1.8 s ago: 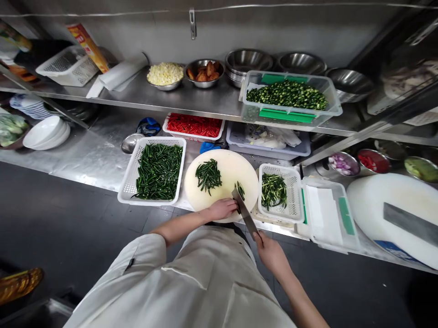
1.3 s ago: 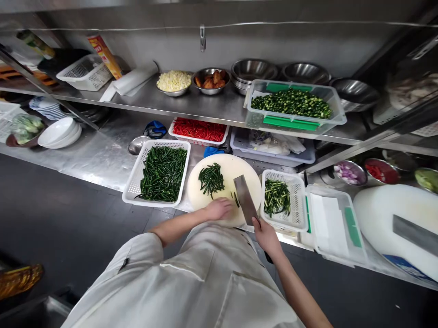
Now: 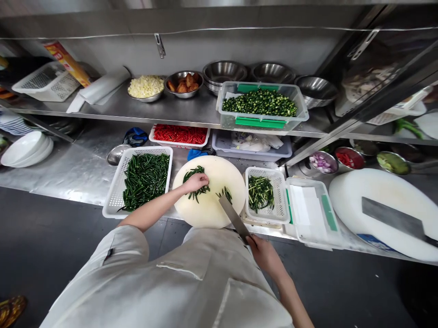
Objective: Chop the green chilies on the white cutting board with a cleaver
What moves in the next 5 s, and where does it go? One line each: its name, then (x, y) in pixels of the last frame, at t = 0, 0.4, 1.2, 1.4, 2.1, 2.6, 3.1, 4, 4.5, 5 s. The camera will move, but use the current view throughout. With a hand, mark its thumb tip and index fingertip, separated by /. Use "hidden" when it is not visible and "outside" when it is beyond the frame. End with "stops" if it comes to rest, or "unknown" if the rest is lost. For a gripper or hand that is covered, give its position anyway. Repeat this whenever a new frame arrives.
steel cleaver with dark handle: (235, 220) (234, 221) (238, 215) (234, 218) (231, 204) (236, 217) (234, 220) (235, 217) (236, 222) (230, 220)
left hand: (208, 183)/(208, 184) (226, 152)/(226, 153) (220, 201)/(224, 200) (222, 211)/(226, 209) (220, 207)/(223, 207) (207, 194)/(209, 190) (221, 210)/(225, 211) (218, 212)/(223, 211) (221, 210)/(224, 210) (206, 182)/(207, 180)
right hand: (248, 238)/(248, 246) (246, 234)/(245, 242) (245, 230)/(243, 236) (240, 232)/(240, 238) (236, 216)/(234, 220) (245, 233)/(243, 236) (244, 236)/(244, 242) (244, 232)/(243, 237) (243, 235)/(242, 238) (241, 234)/(239, 241)

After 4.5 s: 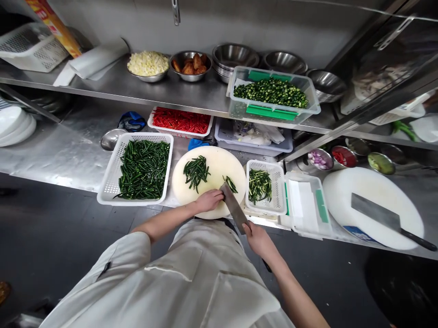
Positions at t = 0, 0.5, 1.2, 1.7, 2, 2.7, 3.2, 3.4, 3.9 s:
steel cleaver with dark handle: (236, 211) (231, 209) (231, 201) (235, 209) (233, 206) (231, 204) (234, 200) (229, 210) (234, 203)
left hand: (221, 200)/(224, 200) (207, 172)/(208, 170) (223, 202)/(226, 202) (212, 173)/(211, 171) (224, 205)/(227, 204) (218, 197)/(221, 197) (209, 182)/(213, 181) (202, 173)/(207, 174) (203, 170)/(208, 170)
right hand: (242, 223)/(241, 226) (241, 222)/(239, 229) (238, 215)/(236, 218) (244, 222)/(241, 229) (243, 222)/(242, 228) (240, 218)/(239, 221) (241, 215)/(239, 220) (240, 223)/(239, 231) (242, 218)/(240, 223)

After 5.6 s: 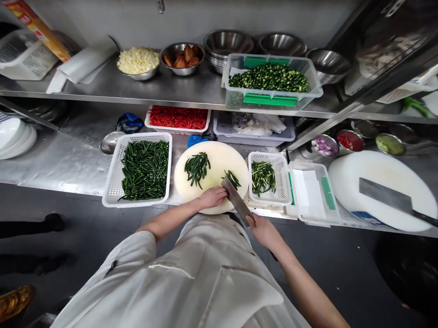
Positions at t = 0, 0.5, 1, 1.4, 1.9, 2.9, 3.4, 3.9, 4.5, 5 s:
steel cleaver with dark handle: (238, 203) (233, 202) (239, 203) (232, 192) (230, 185) (236, 198) (237, 203) (234, 198) (235, 202) (238, 200)
left hand: (225, 196)/(228, 197) (208, 164)/(211, 163) (223, 196)/(228, 195) (224, 195)/(227, 196) (221, 193)/(226, 193) (225, 197)/(228, 197) (208, 184)/(211, 184) (223, 199)/(227, 197) (212, 160)/(213, 159) (223, 193)/(227, 193)
right hand: (246, 215)/(245, 219) (244, 215)/(242, 221) (249, 216)/(249, 223) (239, 204)/(239, 209) (235, 197)/(234, 201) (243, 210)/(241, 215) (247, 218)/(247, 225) (242, 212)/(241, 215) (246, 214)/(247, 222) (248, 214)/(248, 220)

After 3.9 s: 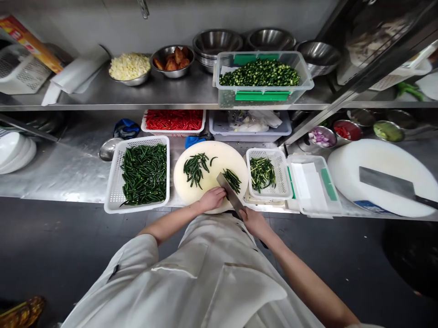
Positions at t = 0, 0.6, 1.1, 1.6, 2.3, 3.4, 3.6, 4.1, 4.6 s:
steel cleaver with dark handle: (233, 198) (235, 201) (237, 200) (233, 191) (238, 200) (233, 191) (230, 185) (235, 202) (226, 190)
left hand: (222, 199)/(227, 198) (209, 162)/(210, 160) (222, 194)/(227, 193) (210, 178)/(215, 175) (224, 196)/(228, 195) (224, 192)/(228, 192) (222, 193)/(226, 193) (217, 196)/(221, 194) (221, 198)/(224, 197)
right hand: (242, 211)/(242, 215) (246, 213)/(248, 221) (248, 213)/(249, 219) (241, 204)/(240, 209) (249, 215)/(250, 221) (241, 204)/(240, 207) (236, 195)/(236, 200) (246, 216)/(247, 221) (234, 202)/(234, 207)

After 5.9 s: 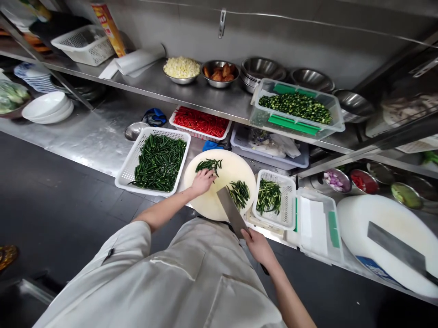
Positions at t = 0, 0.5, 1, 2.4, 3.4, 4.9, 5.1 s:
steel cleaver with dark handle: (233, 214) (236, 217) (232, 214) (237, 213) (231, 205) (237, 213) (236, 214)
slender green chili: hidden hidden hidden (213, 192) (223, 203) hidden hidden
left hand: (211, 181)/(216, 181) (222, 207)/(225, 207) (208, 184)/(208, 182) (209, 196)/(212, 195) (209, 186)/(211, 184) (217, 203)/(222, 202) (222, 206)/(226, 206)
right hand: (243, 230)/(242, 238) (244, 233)/(241, 237) (238, 227)/(236, 232) (244, 228)/(243, 234) (238, 221)/(237, 225) (243, 228)/(241, 234) (244, 230)/(243, 236)

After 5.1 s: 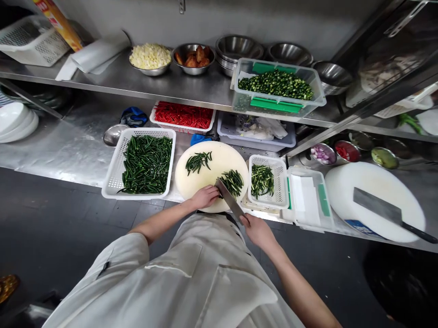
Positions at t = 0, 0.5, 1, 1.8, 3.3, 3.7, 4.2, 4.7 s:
steel cleaver with dark handle: (232, 203) (225, 190) (227, 205) (225, 206) (231, 202) (226, 198) (222, 192) (228, 204)
slender green chili: hidden hidden hidden hidden (203, 176) (215, 193) (217, 198) hidden
left hand: (218, 198)/(222, 197) (215, 199)/(220, 197) (213, 198)/(217, 197) (206, 174)/(209, 173) (200, 180)/(203, 177) (213, 194)/(216, 192) (215, 198)/(219, 199) (200, 178)/(203, 177)
right hand: (242, 217)/(242, 223) (232, 201)/(232, 207) (238, 219)/(238, 224) (237, 218)/(236, 224) (239, 215)/(237, 219) (235, 212)/(234, 216) (228, 205)/(228, 209) (237, 215)/(238, 223)

